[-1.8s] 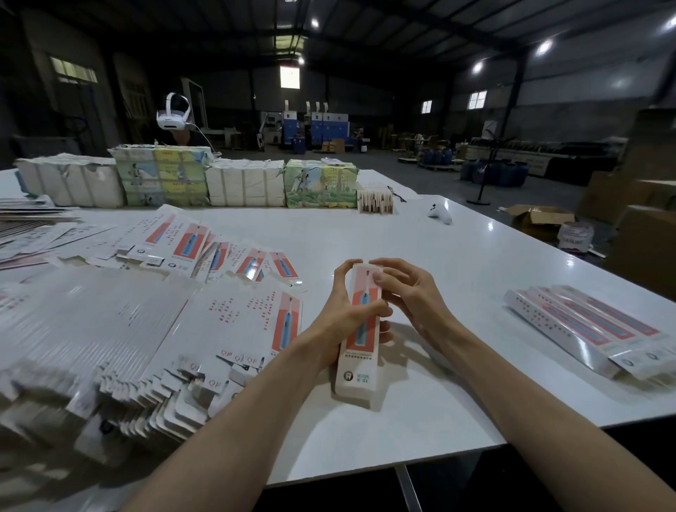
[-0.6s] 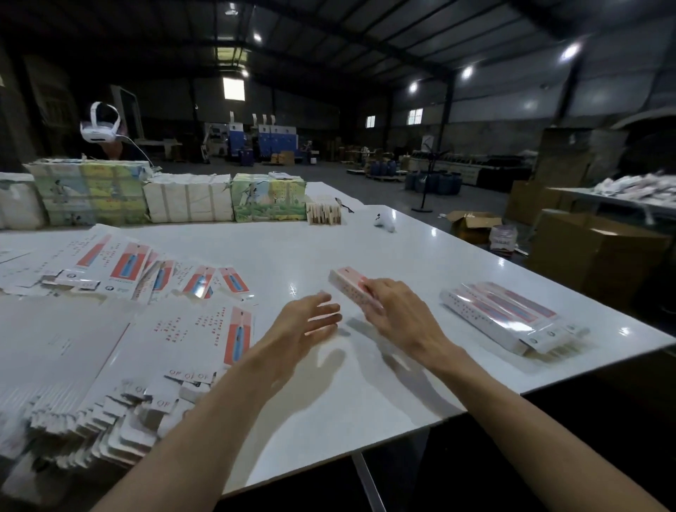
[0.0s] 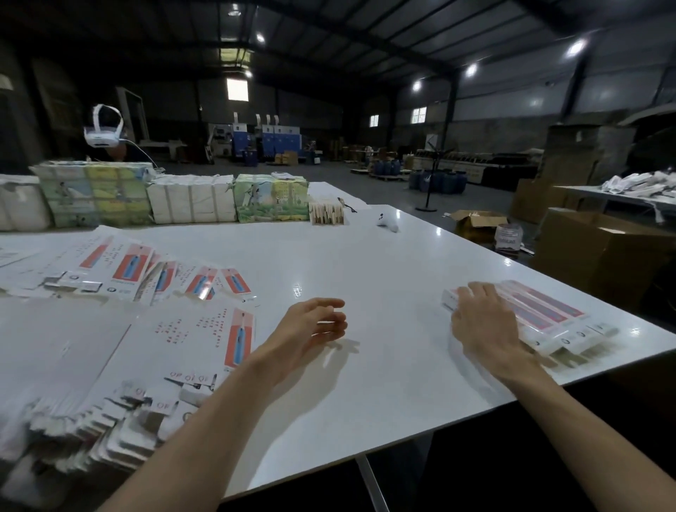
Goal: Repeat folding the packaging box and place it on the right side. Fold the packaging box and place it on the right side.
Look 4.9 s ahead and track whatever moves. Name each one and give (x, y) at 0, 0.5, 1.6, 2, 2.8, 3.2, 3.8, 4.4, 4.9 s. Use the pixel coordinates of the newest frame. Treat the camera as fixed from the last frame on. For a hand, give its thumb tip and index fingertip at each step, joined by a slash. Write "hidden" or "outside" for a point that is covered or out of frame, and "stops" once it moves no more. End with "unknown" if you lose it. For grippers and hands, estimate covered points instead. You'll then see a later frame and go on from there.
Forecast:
white and red packaging box: (231, 342) (231, 342) (259, 287) (315, 321) (310, 324) (309, 315) (311, 322) (307, 331) (310, 338)
left hand: (332, 312)/(344, 308) (323, 297)/(328, 300) (265, 275)/(258, 276) (310, 282)/(326, 301) (314, 277)/(333, 311) (295, 276)/(319, 291) (308, 268)/(306, 263) (337, 307)/(306, 268) (342, 315)/(322, 284)
right hand: (464, 306)/(463, 292) (340, 293)/(337, 292) (340, 297)/(329, 298) (356, 270)/(349, 262) (337, 265)/(325, 274) (321, 277)/(324, 265) (324, 277)/(323, 261) (323, 278)/(318, 273) (341, 279)/(329, 276)

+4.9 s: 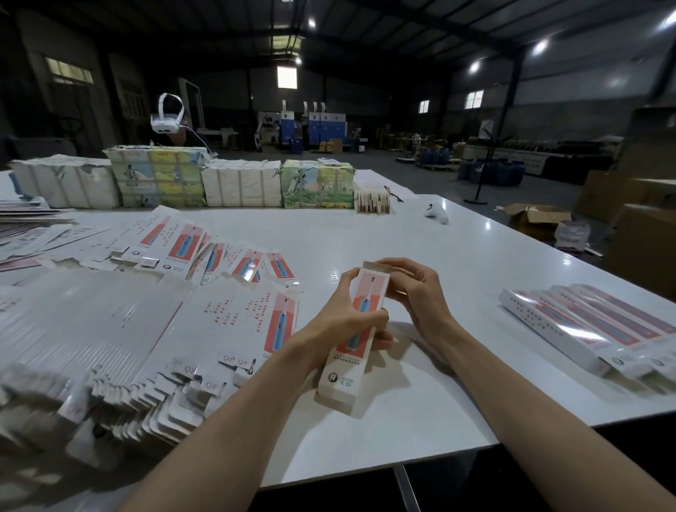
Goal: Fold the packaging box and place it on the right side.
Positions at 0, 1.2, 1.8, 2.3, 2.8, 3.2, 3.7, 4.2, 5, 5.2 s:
white and red packaging box: (355, 331) (354, 329) (356, 328) (354, 310) (432, 296) (539, 332) (547, 330) stops
white and red packaging box: (270, 327) (270, 327) (270, 327) (270, 327) (270, 327) (270, 327) (270, 327) (267, 321) (347, 279) (362, 308)
left hand: (389, 310)/(368, 276) (383, 309)/(354, 258) (384, 304)/(348, 262) (346, 262)/(352, 279) (370, 297)/(381, 293) (377, 307)/(392, 303) (371, 303)/(386, 303) (316, 300)/(297, 288) (355, 274)/(349, 267) (372, 304)/(368, 296)
right hand: (390, 271)/(376, 267) (372, 271)/(367, 263) (372, 271)/(366, 261) (344, 293)/(348, 288) (422, 303)/(427, 279) (524, 318)/(527, 303) (390, 271)/(389, 265) (377, 282)/(366, 281) (389, 272)/(376, 269) (403, 263)/(392, 259)

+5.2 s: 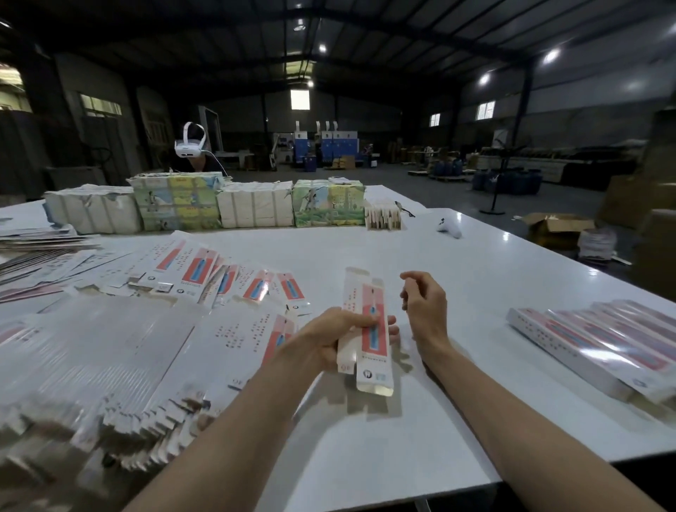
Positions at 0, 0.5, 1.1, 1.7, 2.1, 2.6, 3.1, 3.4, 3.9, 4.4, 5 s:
white and red packaging box: (368, 333) (365, 341) (355, 330) (359, 337) (356, 345) (360, 354) (360, 356) (361, 357) (356, 353) (358, 351) (365, 333)
left hand: (381, 326)/(378, 317) (354, 289)/(373, 315) (349, 287)/(374, 308) (350, 288)/(350, 275) (389, 316)/(351, 281) (396, 330)/(369, 290) (396, 335)/(369, 292) (396, 336)/(362, 280) (387, 326)/(357, 284) (386, 323)/(353, 285) (336, 279)/(356, 292)
right hand: (412, 282)/(401, 278) (374, 290)/(370, 286) (375, 280)/(379, 270) (372, 285)/(373, 273) (371, 287)/(365, 280) (387, 289)/(379, 286) (383, 291)/(379, 292) (385, 293)/(378, 293) (376, 289)/(370, 283) (370, 293)/(365, 288) (353, 300)/(350, 296)

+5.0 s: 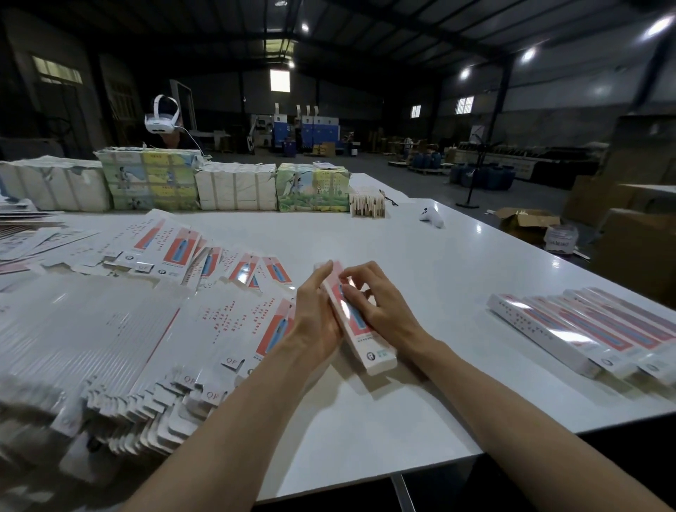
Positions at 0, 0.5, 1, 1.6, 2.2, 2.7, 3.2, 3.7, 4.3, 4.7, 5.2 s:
white and red packaging box: (357, 317) (369, 312) (512, 334) (544, 337) stops
white and red packaging box: (269, 333) (269, 333) (269, 333) (269, 333) (263, 335) (256, 327) (336, 288) (364, 331) (363, 335) (354, 323) (362, 325)
left hand: (328, 263)/(346, 276) (337, 257)/(363, 276) (372, 321)/(387, 322) (368, 318)/(376, 322) (310, 323)/(276, 294) (287, 316)/(252, 268) (351, 257)/(348, 261) (341, 277)/(363, 299) (355, 275)/(381, 305) (350, 270)/(373, 295) (338, 271)/(338, 259)
right hand: (345, 284)/(341, 280) (350, 308)/(359, 281) (485, 322)/(489, 306) (399, 281)/(399, 277) (391, 296)/(382, 294) (389, 295)/(380, 297) (391, 292)/(380, 293) (377, 274)/(370, 265) (375, 274)/(368, 279) (368, 272)/(371, 266) (370, 270)/(376, 257)

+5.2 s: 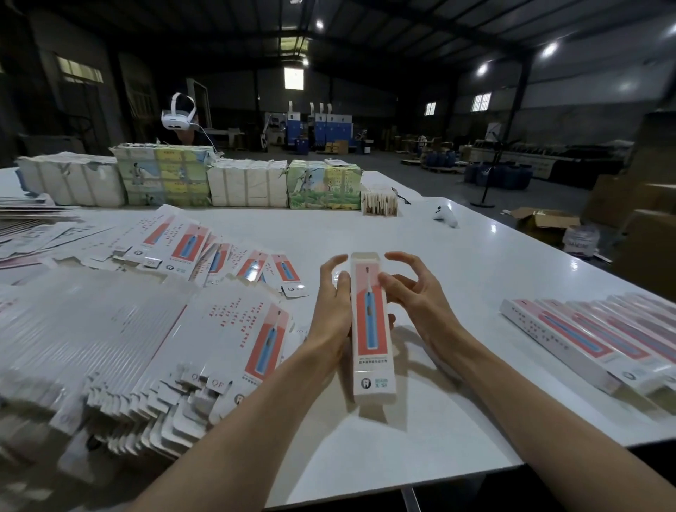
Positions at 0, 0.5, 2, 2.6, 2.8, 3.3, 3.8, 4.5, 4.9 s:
white and red packaging box: (371, 327) (367, 333) (369, 347) (362, 343) (368, 338) (373, 327) (398, 321) (542, 344) (553, 345)
left hand: (347, 270)/(347, 258) (397, 313)/(361, 265) (405, 328)/(382, 270) (395, 319)/(366, 274) (397, 315)/(360, 268) (362, 270)/(374, 282) (363, 265)/(389, 283) (380, 310)/(396, 308) (372, 299)/(376, 298)
right hand: (381, 271)/(387, 256) (382, 275)/(377, 270) (400, 283)/(387, 281) (385, 280)/(380, 280) (387, 278)/(380, 273) (371, 286)/(360, 278) (372, 315)/(382, 287) (512, 321)/(514, 304) (401, 294)/(396, 283)

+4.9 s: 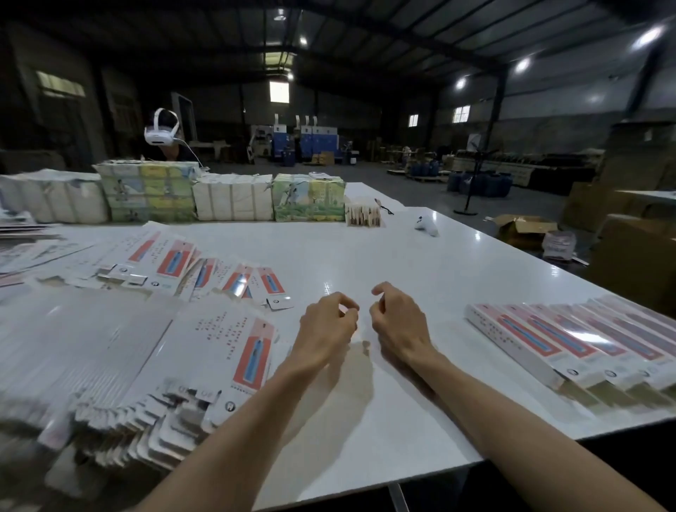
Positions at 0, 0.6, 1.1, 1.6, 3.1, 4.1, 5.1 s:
white and red packaging box: (244, 358) (231, 364) (322, 293) (351, 345) (344, 335) (344, 352) (343, 354)
left hand: (352, 308)/(357, 307) (263, 344)/(229, 312) (339, 276)/(335, 275) (339, 289)/(361, 317) (339, 276)/(349, 283) (379, 332)/(359, 290) (378, 334)/(355, 279)
right hand: (381, 302)/(376, 292) (386, 306)/(378, 301) (392, 299)/(381, 293) (364, 289)/(357, 285) (361, 287)/(359, 268) (378, 289)/(365, 283) (377, 288)/(361, 284)

